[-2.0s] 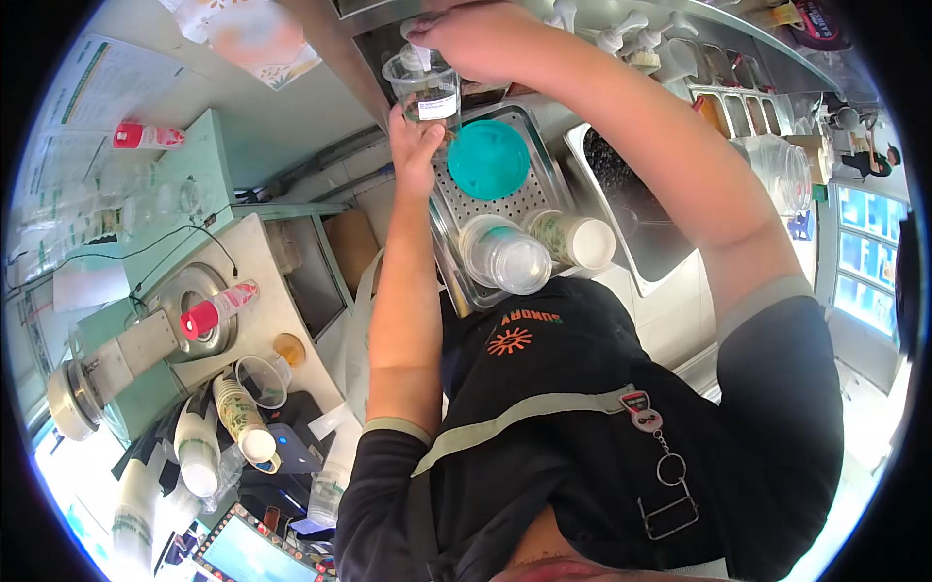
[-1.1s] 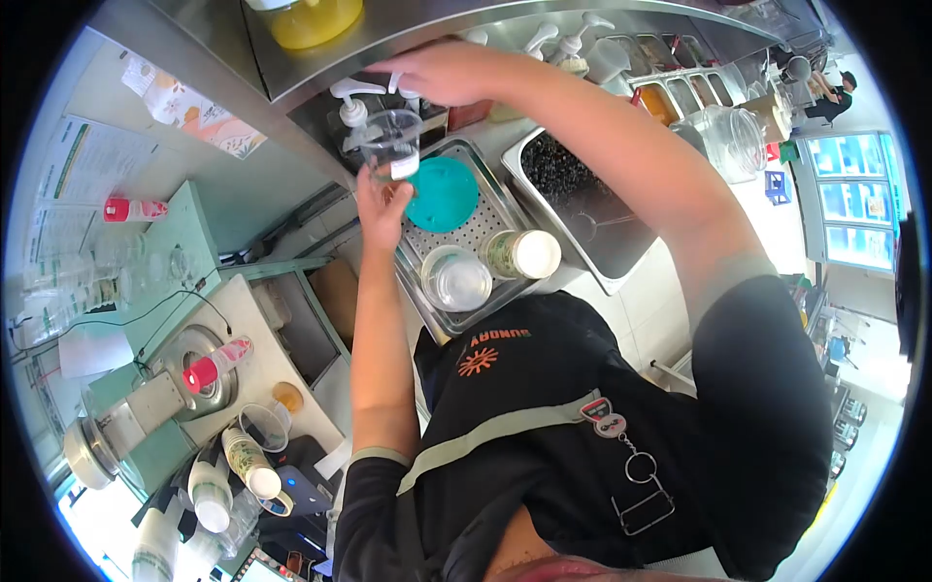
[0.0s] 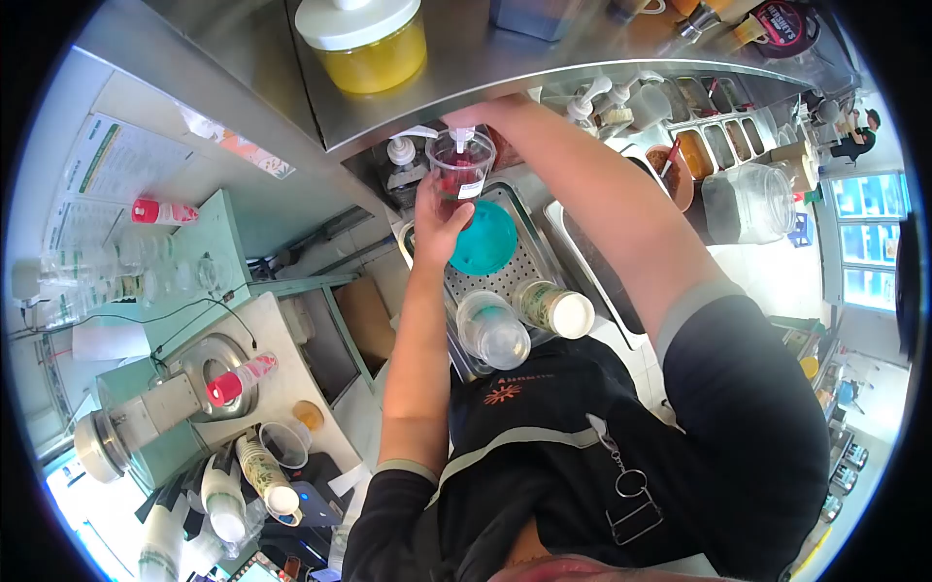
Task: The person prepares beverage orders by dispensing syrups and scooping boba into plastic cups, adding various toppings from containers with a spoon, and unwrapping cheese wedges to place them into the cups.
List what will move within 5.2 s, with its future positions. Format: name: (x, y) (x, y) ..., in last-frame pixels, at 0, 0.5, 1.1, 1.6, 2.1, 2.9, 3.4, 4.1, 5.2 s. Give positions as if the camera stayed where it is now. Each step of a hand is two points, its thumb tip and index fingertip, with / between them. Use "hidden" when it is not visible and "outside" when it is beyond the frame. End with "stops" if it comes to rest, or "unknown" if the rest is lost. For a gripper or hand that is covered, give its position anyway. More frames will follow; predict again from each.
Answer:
clear labeled cup for red syrup: (460, 164) (458, 197) (366, 88) (365, 144) (774, 370) (732, 114) (715, 139) (791, 113) (799, 484)
red-handled spoon for white jelly: hidden hidden hidden hidden hidden (728, 153) (763, 147) (746, 157) hidden
left hand: (474, 205)/(444, 166) (468, 238)/(441, 193) (392, 131)/(341, 86) (436, 237)/(364, 133) (772, 377)/(753, 309) (751, 143)/(733, 109) (724, 152)/(716, 131) (799, 146)/(791, 109) (870, 425)/(881, 414)
right hand: (433, 89)/(435, 75) (466, 120)/(468, 107) outside/(308, 3) outside (843, 188)/(832, 170) (730, 152)/(727, 151) (773, 160)/(769, 156) (752, 159)/(747, 156) (794, 487)/(792, 489)

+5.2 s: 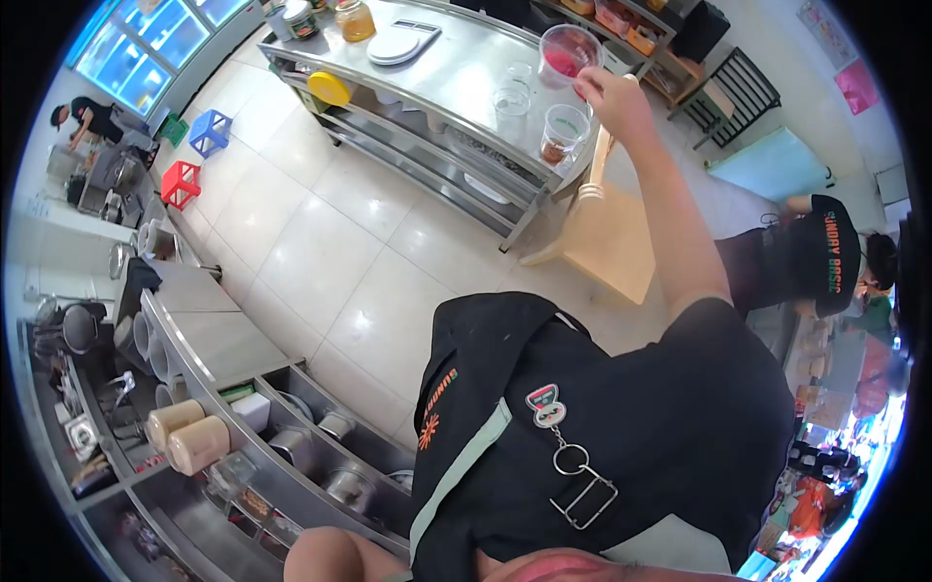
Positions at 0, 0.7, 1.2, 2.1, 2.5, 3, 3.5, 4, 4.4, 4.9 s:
clear labeled cup for red syrup: (566, 58) (583, 99) (579, 122) stops
clear cup with brown syrup: (561, 135) (535, 126) (487, 102) stops
left hand: outside (552, 131)/(540, 84) (475, 170)/(447, 122) outside outside outside outside outside outside outside
right hand: (584, 79)/(586, 75) (594, 110)/(592, 110) (509, 74)/(515, 52) outside outside outside outside outside outside outside

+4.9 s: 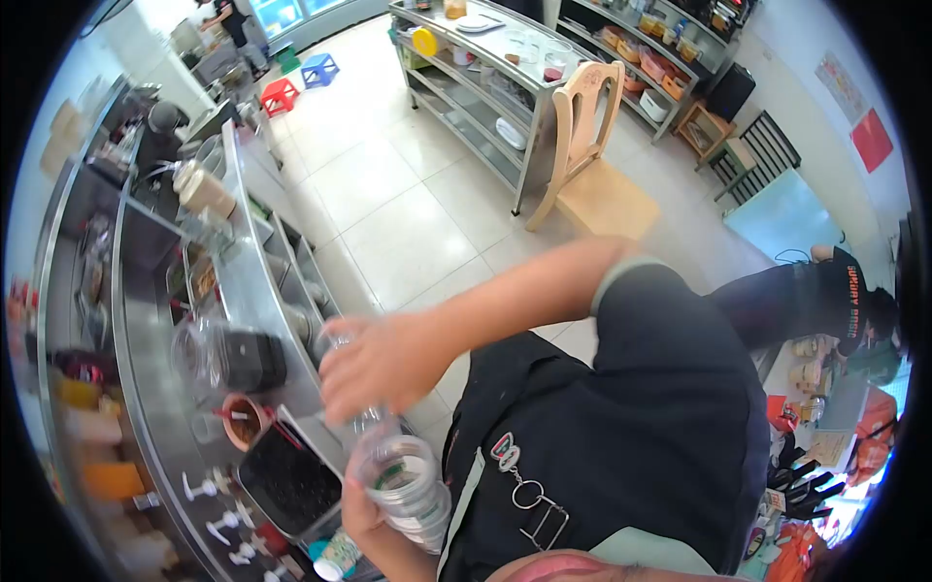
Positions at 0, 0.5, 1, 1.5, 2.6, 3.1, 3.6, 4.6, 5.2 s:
stack of clear labeled cups: (409, 492) (462, 163) (437, 154) (430, 296) (375, 523) (324, 510) (318, 519) (343, 528) (228, 419)
clear labeled plastic cup: (354, 381) (541, 55) hidden hidden hidden hidden hidden hidden hidden
clear labeled cup for beige topping: hidden hidden hidden hidden (320, 504) (299, 501) (267, 510) (284, 513) (200, 436)
left hand: (346, 476)/(383, 434) (417, 144)/(442, 168) (401, 135)/(424, 152) (380, 295)/(399, 285) (336, 514)/(324, 493) (304, 517)/(294, 502) (323, 521)/(298, 521) (304, 536)/(302, 512) (252, 454)/(259, 428)
right hand: (387, 409)/(337, 410) (530, 58)/(551, 47) (459, 108)/(445, 116) (410, 239)/(409, 246) (298, 502)/(311, 495) (276, 487)/(290, 480) (254, 516)/(267, 507) (267, 522)/(277, 513) (192, 442)/(193, 439)

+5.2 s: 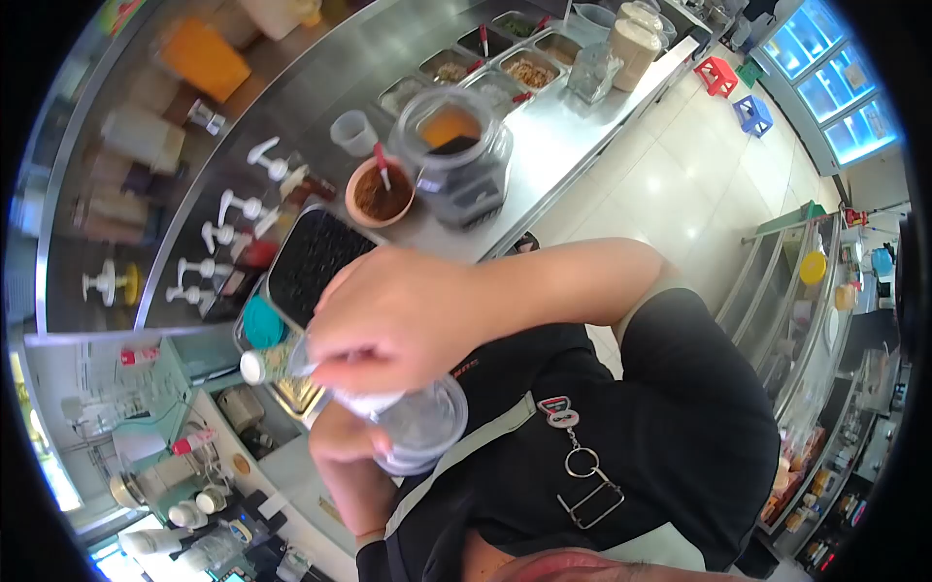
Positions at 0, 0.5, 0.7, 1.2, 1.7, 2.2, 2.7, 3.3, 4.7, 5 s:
stack of clear labeled cups: (415, 422) (276, 161) (313, 110) (340, 116) (339, 111) (346, 95) (344, 102) (367, 80) (372, 41) (450, 128)
clear labeled cup for beige topping: (357, 390) (229, 156) (303, 107) (338, 115) (336, 111) (345, 94) (342, 101) (365, 76) outside (393, 7)
red-handled spoon for beige topping: hidden (460, 49) (457, 68) (457, 57) (456, 64) (448, 53) (454, 73) (460, 69) hidden hidden
left hand: (373, 422)/(400, 349) (325, 148)/(263, 166) (344, 119)/(301, 109) (371, 115)/(330, 114) (368, 117)/(331, 104) (370, 100)/(337, 90) (368, 106)/(335, 101) (381, 86)/(356, 80) (330, 3)/(333, 7) (417, 39)/(421, 35)
right hand: (335, 379)/(340, 361) (476, 34)/(482, 28) (463, 59)/(470, 56) (466, 57)/(462, 56) (456, 60)/(464, 64) (460, 57)/(455, 53) (457, 77)/(452, 73) (468, 54)/(467, 62) (477, 29)/(473, 22) outside

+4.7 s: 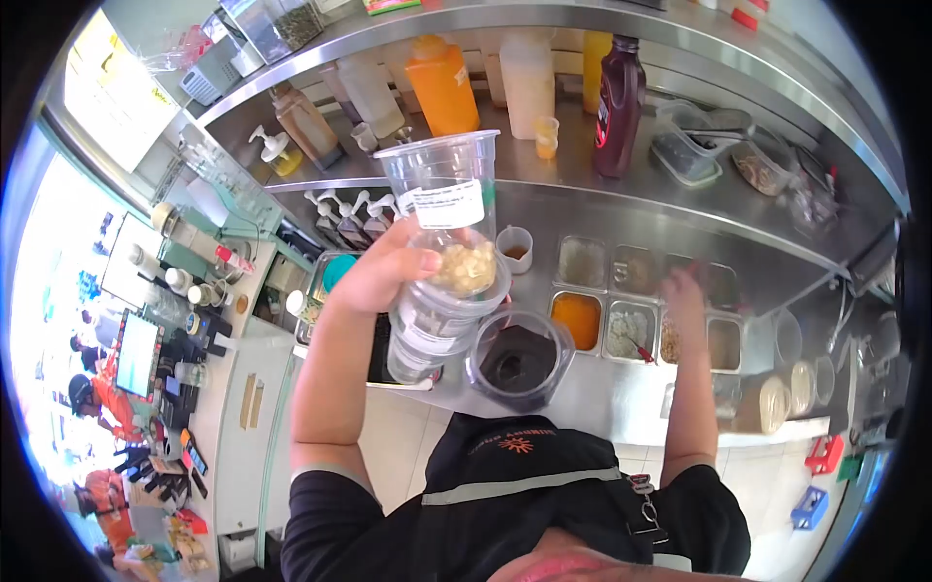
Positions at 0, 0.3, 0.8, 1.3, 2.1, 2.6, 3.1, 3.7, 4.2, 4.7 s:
stack of clear labeled cups: (434, 323) (403, 417) (401, 548) outside outside outside (494, 536) (587, 523) (594, 497) (571, 480)
clear labeled cup for beige topping: (449, 212) (448, 329) outside hidden hidden hidden hidden hidden hidden hidden
tall clear labeled plastic cup: hidden hidden hidden hidden hidden hidden hidden hidden (649, 440) (631, 399)
left hand: (436, 262)/(472, 236) (422, 377)/(463, 354) (421, 565)/(462, 555) outside outside outside (496, 536)/(542, 512) (581, 525)/(617, 475) (614, 525)/(614, 424) (595, 496)/(586, 387)
right hand: (665, 280)/(672, 268) (631, 350)/(630, 294) outside unknown

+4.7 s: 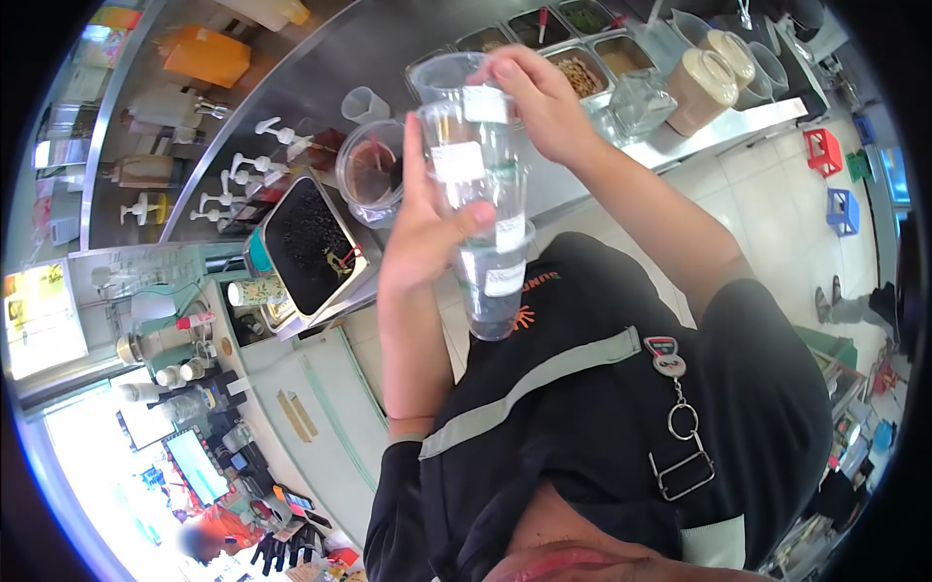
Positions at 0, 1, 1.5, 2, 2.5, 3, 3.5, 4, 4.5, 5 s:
stack of clear labeled cups: (485, 226) (433, 295) (444, 288) (546, 139) (501, 133) (545, 56) stops
tall clear labeled plastic cup: (466, 99) (403, 212) (344, 210) (298, 60) (336, 1) outside outside (607, 102) (621, 51) (621, 51)
foil-wrapped cheese wedge: hidden hidden hidden hidden hidden hidden outside outside (613, 38) (589, 62)
left hand: (494, 210)/(417, 125) (368, 218)/(414, 197) (384, 199)/(451, 170) (289, 99)/(346, 53) (324, 81)/(364, 42) (445, 36)/(466, 14) outside (604, 138)/(583, 110) (605, 101)/(573, 72) (593, 73)/(577, 57)
right hand: (498, 66)/(480, 72) (441, 141)/(442, 131) (479, 273)/(497, 190) (583, 154)/(558, 112) (521, 147)/(491, 129) outside outside outside (622, 36)/(610, 26) (601, 59)/(594, 51)

